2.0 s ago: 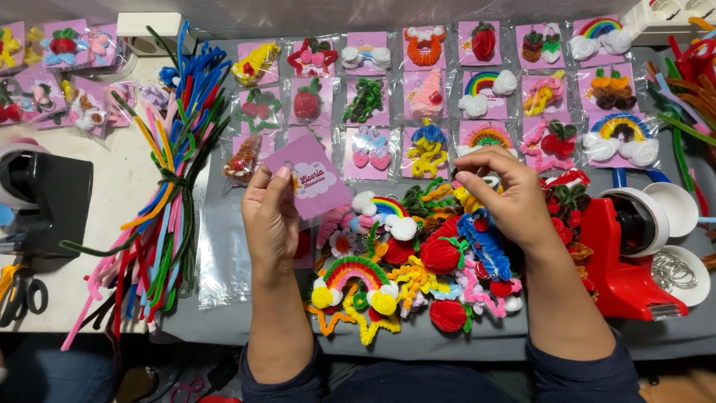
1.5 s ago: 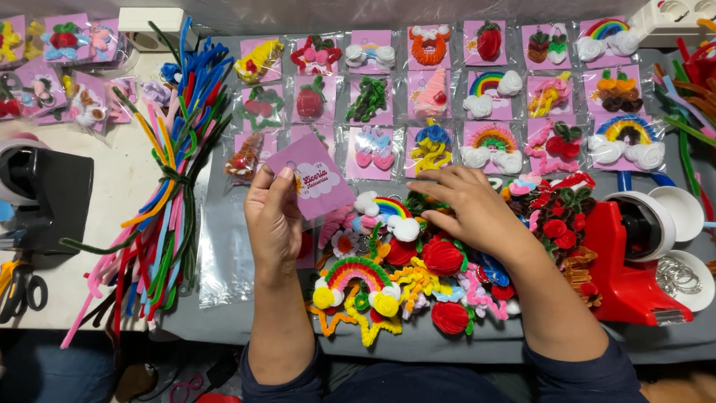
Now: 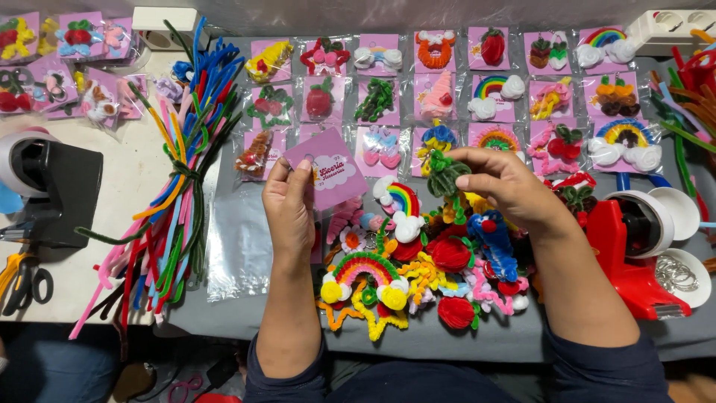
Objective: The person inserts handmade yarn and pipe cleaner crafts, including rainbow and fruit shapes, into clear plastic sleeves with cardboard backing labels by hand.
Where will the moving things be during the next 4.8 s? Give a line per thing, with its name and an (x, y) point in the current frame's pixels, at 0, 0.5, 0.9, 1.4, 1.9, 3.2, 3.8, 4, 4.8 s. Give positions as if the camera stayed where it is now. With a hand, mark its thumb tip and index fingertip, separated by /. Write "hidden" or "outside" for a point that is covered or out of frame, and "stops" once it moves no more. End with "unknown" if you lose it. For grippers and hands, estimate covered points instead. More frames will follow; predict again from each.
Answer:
pink cardboard backing card: (327, 169) (333, 171) (330, 169) (316, 166) (315, 166) (300, 161) (295, 160) stops
dark green leafy craft: (445, 176) (449, 161) (449, 163) (434, 204) hidden hidden hidden hidden hidden
small rainbow craft with white clouds: (402, 203) (402, 203) (402, 203) (402, 203) (395, 204) (412, 178) (357, 223) (356, 222) hidden
large rainbow craft with yellow ends: (365, 271) (365, 271) (365, 271) (365, 271) (365, 271) (365, 271) (365, 271) (365, 271) (370, 204)
left hand: (304, 165)/(303, 161) (316, 163)/(316, 158) (314, 163)/(313, 160) (292, 169)/(291, 167) (292, 167)/(291, 167) (278, 159)/(276, 155) (271, 160)/(269, 156) stops
right hand: (459, 189)/(443, 166) (467, 166)/(443, 152) (457, 175)/(445, 151) (420, 183)/(428, 197) (405, 211)/(406, 213) (428, 173)/(418, 166) (360, 204)/(350, 207) (375, 212)/(361, 210) (391, 198)/(383, 187)

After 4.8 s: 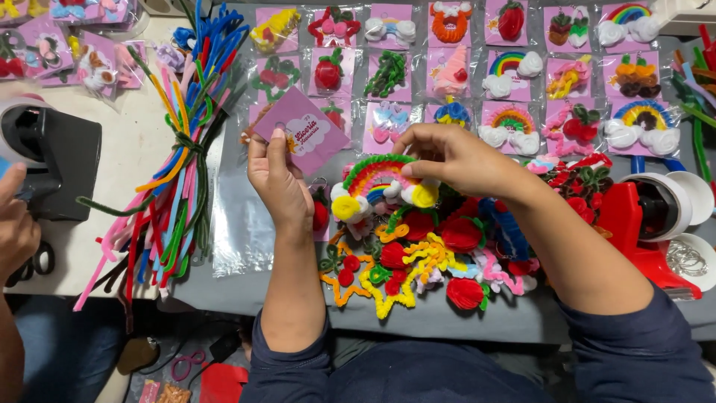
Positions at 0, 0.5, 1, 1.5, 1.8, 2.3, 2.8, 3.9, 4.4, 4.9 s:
pink cardboard backing card: (301, 132) (304, 132) (307, 133) (307, 133) (308, 132) (308, 132) (307, 132) (348, 144) (381, 135) (383, 137)
yellow star craft with cherries: (388, 284) (388, 284) (388, 284) (388, 284) (388, 284) (388, 284) (387, 284) (426, 199) (405, 171) (412, 178)
large rainbow craft with yellow ends: (381, 179) (361, 200) (367, 202) stops
small orange flower craft: (392, 231) (392, 231) (395, 232) (403, 223) (407, 207) (420, 204) (426, 202) hidden hidden hidden
left hand: (277, 130)/(275, 124) (281, 127)/(279, 124) (286, 132)/(283, 126) (286, 130)/(282, 127) (286, 128)/(285, 125) (285, 130)/(282, 128) (284, 128)/(281, 126) (325, 136)/(331, 116) (380, 160)/(382, 152) (384, 156)/(387, 148)
right hand: (404, 174)/(395, 162) (391, 194)/(382, 181) (419, 251)/(417, 235) (417, 214)/(417, 223) (428, 200)/(424, 215) (407, 238)/(410, 231) (397, 247)/(400, 248) (434, 199)/(433, 162) (412, 173)/(406, 138) (422, 167)/(415, 152)

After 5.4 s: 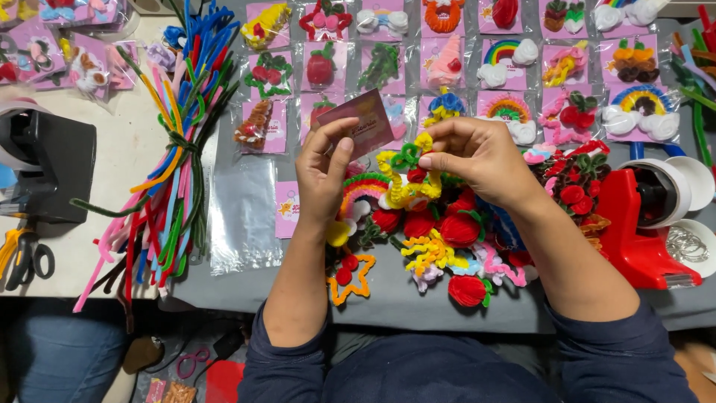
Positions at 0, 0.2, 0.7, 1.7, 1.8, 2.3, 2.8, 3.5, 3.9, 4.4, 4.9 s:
pink cardboard backing card: (356, 124) (380, 122) (388, 133) (380, 174) (380, 172) (399, 180) (399, 190) (403, 208) (401, 210) (407, 209) (429, 223)
clear plastic sleeve: hidden hidden hidden (381, 166) (381, 155) (399, 165) (400, 172) (420, 201) (418, 201) (421, 200) (442, 210)
yellow star craft with cherries: (409, 171) (402, 164) (396, 168) (452, 153) (453, 152) (409, 146) (413, 155) (471, 99) (469, 126) (456, 133) (516, 140)
left hand: (346, 138)/(353, 119) (387, 167)/(383, 138) (383, 156)/(384, 158) (366, 149)/(372, 135) (359, 151)/(361, 129) (389, 159)/(388, 151) (383, 153)/(391, 155) (405, 186)/(387, 114) (393, 175)/(391, 115) (406, 193)/(414, 143) (413, 197)/(439, 194)
right hand: (424, 162)/(421, 134) (417, 162)/(419, 120) (407, 160)/(409, 137) (476, 120)/(468, 110) (478, 122)/(470, 111) (436, 157)/(440, 139) (437, 150)/(439, 109) (503, 94)/(510, 54) (499, 124)/(495, 86) (484, 128)/(483, 94) (552, 131)/(555, 101)

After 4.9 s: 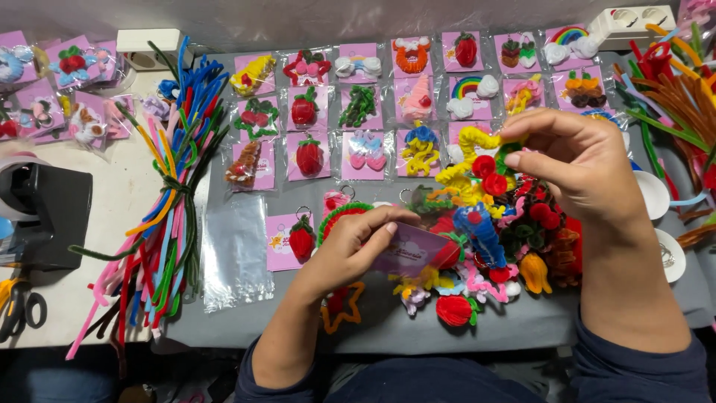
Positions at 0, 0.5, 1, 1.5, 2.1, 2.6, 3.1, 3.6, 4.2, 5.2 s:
pink cardboard backing card: (409, 249) (420, 274) (412, 283) (421, 295) (415, 289) (417, 295) (416, 293) (417, 286) (418, 278) (416, 238)
clear plastic sleeve: (421, 236) (437, 266) (431, 273) (434, 285) (427, 281) (426, 287) (426, 278) (426, 274) (423, 267) (423, 235)
yellow star craft with cherries: (478, 170) (511, 216) (515, 245) (475, 226) (463, 240) (450, 257) (431, 272) (426, 271) (420, 269) (414, 241)
left hand: (393, 226)/(417, 222) (402, 269)/(416, 255) (402, 272)/(416, 260) (422, 274)/(433, 268) (414, 264)/(425, 250) (406, 248)/(427, 248) (419, 250)/(432, 242) (419, 238)/(435, 232) (414, 224)/(429, 208) (391, 242)/(393, 217)
right hand: (510, 160)/(509, 134) (556, 214)/(564, 193) (551, 239)/(528, 228) (505, 218)/(500, 196) (493, 232)/(483, 217) (478, 251)/(461, 240) (452, 250)/(437, 252) (451, 263)/(433, 252) (442, 261)/(436, 247) (445, 220)/(432, 220)

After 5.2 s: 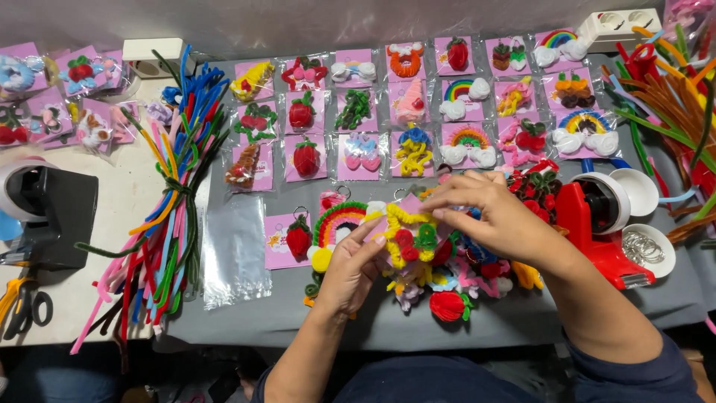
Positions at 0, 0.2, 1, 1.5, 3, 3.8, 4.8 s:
pink cardboard backing card: (407, 233) (403, 230) (413, 227) (422, 238) (418, 227) (432, 203) (442, 229)
clear plastic sleeve: (414, 229) (415, 222) (413, 225) (422, 234) (417, 224) (432, 214) (442, 227)
yellow star craft with cherries: (405, 236) (399, 230) (412, 228) (423, 238) (419, 234) (428, 206) hidden
left hand: (383, 238)/(386, 214) (369, 234)/(374, 213) (377, 222)/(387, 219) (394, 231)/(399, 226) (381, 217)/(386, 211) (384, 208)/(378, 185) (405, 216)/(406, 190)
right hand: (433, 214)/(421, 214) (472, 180)/(465, 161) (446, 235)/(442, 204) (454, 216)/(450, 202) (447, 218)/(442, 202) (468, 200)/(461, 191) (468, 220)/(470, 192)

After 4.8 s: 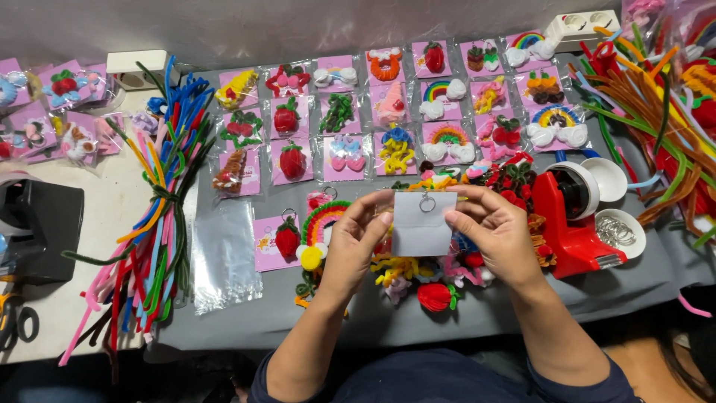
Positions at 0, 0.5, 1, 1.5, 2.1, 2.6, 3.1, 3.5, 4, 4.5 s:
pink cardboard backing card: (424, 224) (434, 230) (401, 231) (389, 233) (392, 237) (397, 238) (401, 238) (397, 224) (409, 212) (411, 212)
clear plastic sleeve: (424, 222) (434, 228) (402, 229) (389, 231) (392, 235) (397, 236) (402, 236) (397, 222) (409, 210) (411, 210)
left hand: (388, 213)/(388, 188) (407, 228)/(412, 217) (370, 231)/(381, 223) (358, 234)/(368, 226) (362, 237)/(371, 230) (366, 238)/(376, 232) (371, 237)/(380, 231) (371, 229)/(375, 238) (383, 227)/(387, 209) (389, 231)/(393, 215)
right hand: (448, 214)/(450, 187) (467, 218)/(463, 191) (614, 244)/(608, 243) (613, 255)/(609, 253) (625, 273)/(624, 271) (629, 276)/(627, 273) (632, 281)/(626, 278) (605, 289)/(601, 294) (431, 224)/(432, 226) (417, 212)/(419, 214)

